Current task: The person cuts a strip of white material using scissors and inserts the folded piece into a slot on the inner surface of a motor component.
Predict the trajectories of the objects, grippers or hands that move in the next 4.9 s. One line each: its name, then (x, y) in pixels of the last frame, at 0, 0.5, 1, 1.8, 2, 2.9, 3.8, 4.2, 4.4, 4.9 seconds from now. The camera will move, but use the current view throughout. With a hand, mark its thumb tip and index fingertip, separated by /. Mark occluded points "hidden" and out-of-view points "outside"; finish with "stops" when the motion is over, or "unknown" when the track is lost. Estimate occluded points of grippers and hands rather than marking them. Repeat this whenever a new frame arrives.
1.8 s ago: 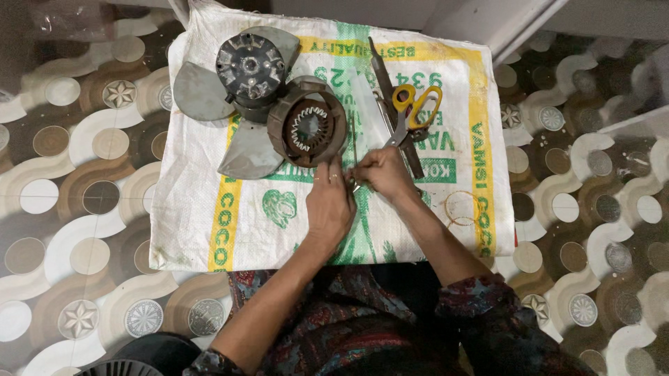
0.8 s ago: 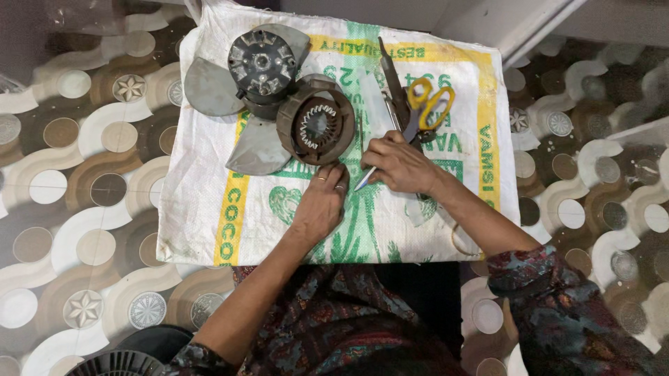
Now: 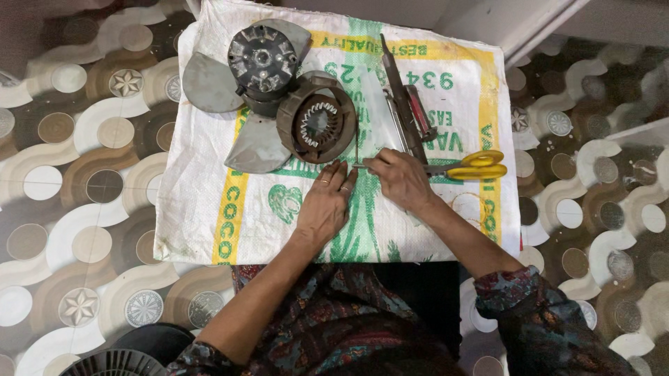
left hand: (341, 198)/(350, 168) (346, 196)/(349, 171) (350, 195)/(350, 173) (349, 193)/(348, 171) (346, 193)/(346, 173) (337, 173)/(347, 163) (343, 188)/(335, 155) (347, 164)/(343, 152) (350, 163)/(351, 161) (352, 164)/(350, 161)
right hand: (376, 167)/(367, 164) (378, 165)/(370, 167) (375, 172)/(367, 170) (366, 162)/(368, 161) (369, 167)/(369, 167) (378, 167)/(372, 169) (359, 170)/(354, 167) (359, 163)/(354, 164) (361, 165)/(353, 155) (368, 171)/(356, 156)

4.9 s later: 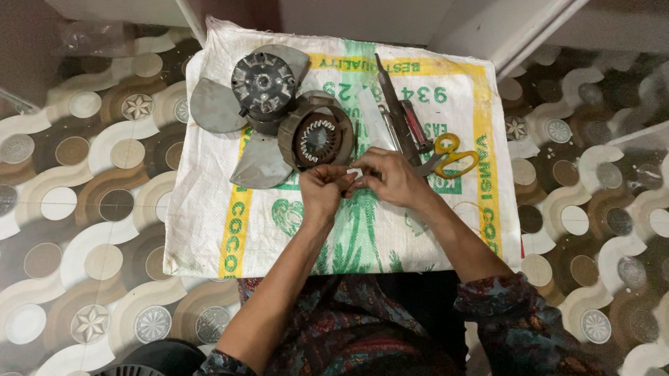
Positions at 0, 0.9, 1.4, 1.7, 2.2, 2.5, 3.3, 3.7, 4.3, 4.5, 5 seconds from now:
brown ring-shaped motor stator: (317, 135) (317, 135) (317, 135) (317, 135) (317, 135) (317, 135) (332, 130) (345, 133) (345, 138) (347, 138) (341, 143)
small folded white strip: (354, 172) (358, 167) (358, 169) (352, 168) (352, 169) (350, 168) (345, 151) (355, 152) (363, 143) (363, 145) (355, 152)
left hand: (351, 174)/(350, 171) (353, 174)/(355, 168) (357, 168)/(359, 168) (347, 160)/(351, 167) (343, 161)/(348, 166) (345, 163)/(349, 162) (337, 137)/(340, 92) (359, 136)/(365, 106) (368, 111)/(369, 102) (376, 117)/(368, 104) (369, 114)/(359, 110)
right hand: (367, 180)/(355, 166) (366, 175)/(364, 172) (363, 178)/(364, 177) (356, 174)/(354, 171) (351, 178)/(349, 168) (353, 173)/(356, 171) (355, 154)/(355, 153) (368, 158)/(360, 149) (372, 147)/(370, 143) (371, 146)/(369, 143) (367, 156)/(360, 151)

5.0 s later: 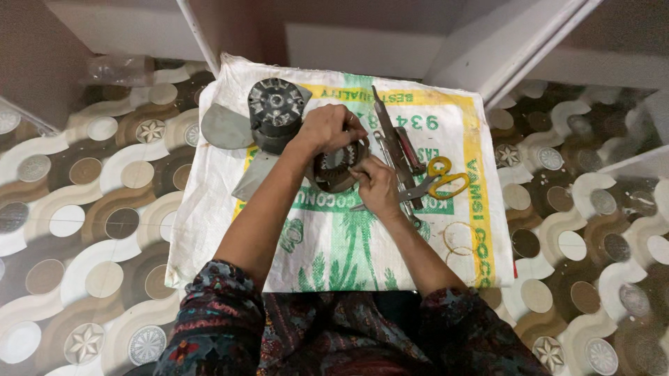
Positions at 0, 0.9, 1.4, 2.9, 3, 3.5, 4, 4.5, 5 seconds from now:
right hand: (362, 173)/(355, 168) (355, 167)/(356, 164) (357, 171)/(355, 171) (356, 172)/(364, 166) (356, 171)/(362, 165) (360, 161)/(369, 153) (357, 169)/(362, 165) stops

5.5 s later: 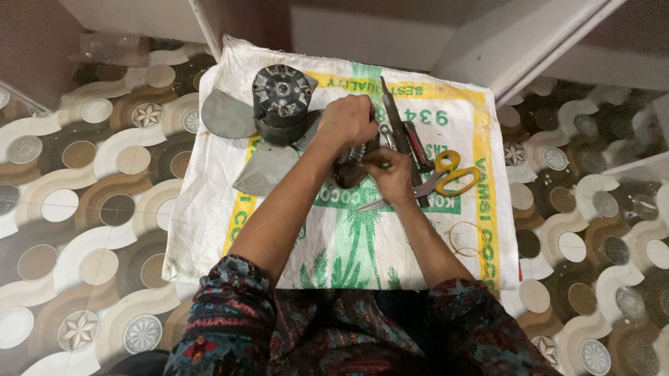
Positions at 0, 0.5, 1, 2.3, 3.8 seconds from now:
brown ring-shaped motor stator: (352, 159) (353, 159) (352, 158) (355, 160) (351, 134)
left hand: (371, 123)/(366, 115) (369, 123)/(365, 116) (370, 123)/(365, 115) (374, 127)/(369, 121) (360, 125)/(337, 98)
right hand: (362, 165)/(363, 159) (361, 165)/(364, 160) (363, 166)/(366, 160) (369, 162)/(370, 158) (381, 141)/(380, 139)

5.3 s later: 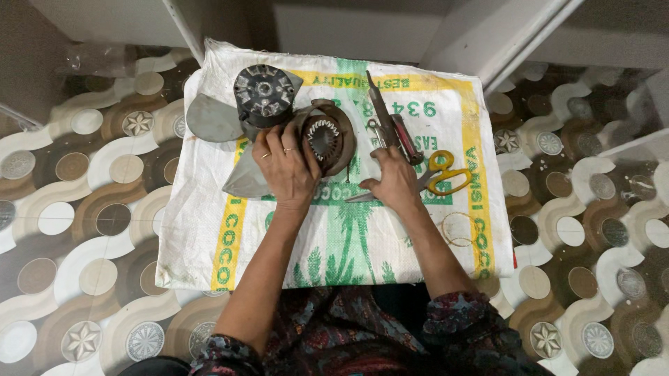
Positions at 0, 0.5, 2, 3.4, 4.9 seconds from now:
left hand: (303, 139)/(291, 121) (309, 145)/(295, 125) (363, 174)/(365, 170) (364, 185)/(366, 185) (365, 189)/(362, 189)
right hand: (364, 186)/(376, 156) (375, 170)/(373, 161) (376, 182)/(377, 180) (369, 186)/(367, 181) (367, 181)/(373, 184)

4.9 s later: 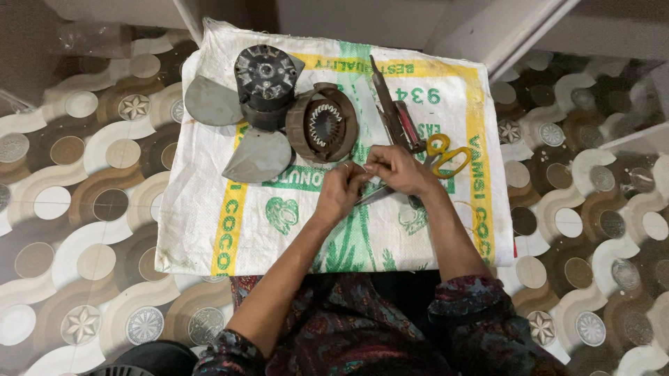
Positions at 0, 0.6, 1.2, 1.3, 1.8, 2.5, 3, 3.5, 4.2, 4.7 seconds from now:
small translucent white strip: (368, 171) (370, 163) (371, 168) (371, 168) (368, 171) (363, 167) (363, 164) (362, 159) (350, 174) (349, 175)
left hand: (365, 176)/(362, 176) (364, 163)/(364, 170) (365, 164)/(364, 161) (366, 163)/(363, 161) (366, 162)/(363, 161) (361, 164)/(361, 168) (359, 163)/(358, 167) (357, 159)/(355, 163) (346, 180)/(349, 167) (348, 203)/(347, 183)
right hand: (367, 168)/(373, 171) (375, 166)/(372, 166) (377, 172)/(370, 169) (375, 172)/(370, 171) (375, 171)/(368, 166) (368, 174)/(372, 175) (366, 174)/(370, 172) (364, 171)/(367, 171) (369, 203)/(366, 182) (367, 178)/(369, 170)

